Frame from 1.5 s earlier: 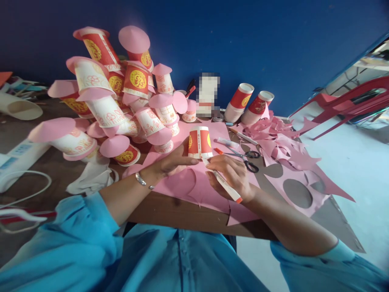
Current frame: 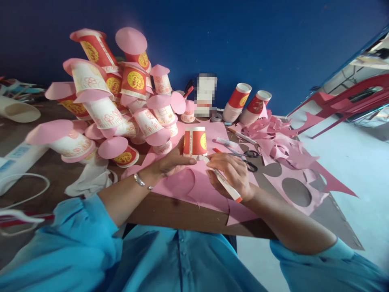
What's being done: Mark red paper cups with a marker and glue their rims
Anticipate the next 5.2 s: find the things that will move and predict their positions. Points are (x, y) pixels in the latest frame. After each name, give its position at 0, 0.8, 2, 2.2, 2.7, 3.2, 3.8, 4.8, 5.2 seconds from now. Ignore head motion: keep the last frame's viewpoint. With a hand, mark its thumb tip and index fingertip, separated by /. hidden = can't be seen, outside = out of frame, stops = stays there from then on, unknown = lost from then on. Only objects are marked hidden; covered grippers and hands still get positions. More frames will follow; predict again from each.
left hand: (199, 162)/(204, 134) (198, 159)/(205, 134) (202, 165)/(203, 139) (202, 166)/(203, 141) (205, 165)/(204, 137) (198, 163)/(204, 138) (198, 163)/(203, 142) (198, 165)/(206, 137) (197, 164)/(204, 137)

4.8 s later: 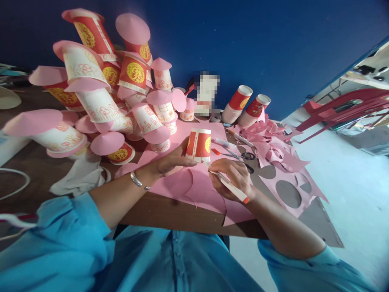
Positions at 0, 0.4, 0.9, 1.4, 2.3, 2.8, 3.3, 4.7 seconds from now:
left hand: (198, 165)/(206, 137) (197, 164)/(205, 137) (200, 164)/(206, 139) (202, 166)/(208, 139) (203, 170)/(206, 140) (203, 170)/(205, 139) (204, 169)/(203, 140) (206, 172)/(204, 141)

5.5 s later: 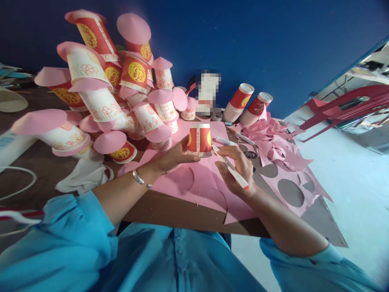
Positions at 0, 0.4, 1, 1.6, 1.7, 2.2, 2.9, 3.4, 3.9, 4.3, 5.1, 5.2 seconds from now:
white marker with red end: (233, 172) (231, 178) (238, 185) (234, 186) (233, 186) (232, 185) (233, 188) (232, 186) (232, 183) (238, 182) (230, 179) (233, 180)
right hand: (216, 162)/(216, 154) (212, 166)/(211, 157) (217, 168)/(214, 171) (215, 168)/(211, 172) (214, 168)/(211, 172) (214, 168)/(211, 171) (213, 171)/(208, 174) (213, 169)/(209, 171) (215, 166)/(212, 170) (218, 164)/(215, 166) (211, 168)/(210, 162) (213, 168)/(212, 164)

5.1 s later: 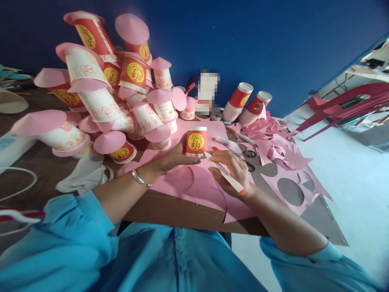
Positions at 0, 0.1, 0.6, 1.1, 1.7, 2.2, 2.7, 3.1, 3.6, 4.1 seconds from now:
white marker with red end: (229, 178) (232, 179) (231, 183) (229, 181) (231, 185) (232, 182) (230, 181) (233, 181) (233, 168) (232, 178)
right hand: (210, 167)/(208, 162) (212, 167)/(210, 163) (212, 167)/(210, 170) (211, 167)/(209, 169) (211, 170)/(206, 170) (212, 167)/(209, 168) (212, 166)/(209, 168) (215, 165)/(212, 168) (217, 158)/(216, 152) (212, 167)/(210, 162)

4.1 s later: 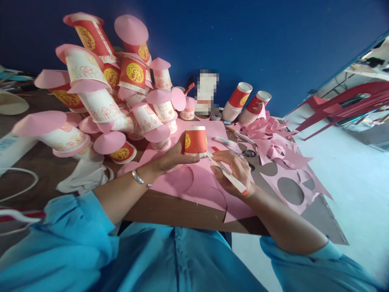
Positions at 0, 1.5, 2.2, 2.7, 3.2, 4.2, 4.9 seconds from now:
right hand: (211, 166)/(210, 161) (210, 168)/(206, 169) (212, 167)/(209, 169) (214, 164)/(211, 167) (218, 158)/(216, 156) (214, 165)/(212, 164) (211, 167)/(209, 168)

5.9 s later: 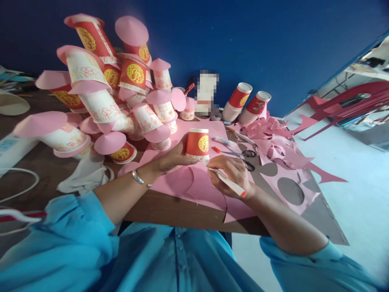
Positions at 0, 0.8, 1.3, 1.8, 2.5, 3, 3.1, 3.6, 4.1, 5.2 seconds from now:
white marker with red end: (230, 183) (231, 182) (232, 179) (232, 170) (227, 174) (232, 178) (231, 178) stops
right hand: (211, 169)/(205, 169) (211, 168)/(208, 169) (214, 164)/(211, 167) (217, 159)/(214, 153) (212, 162)/(207, 153) (214, 166)/(210, 161) (212, 167)/(210, 164) (210, 167)/(208, 167) stops

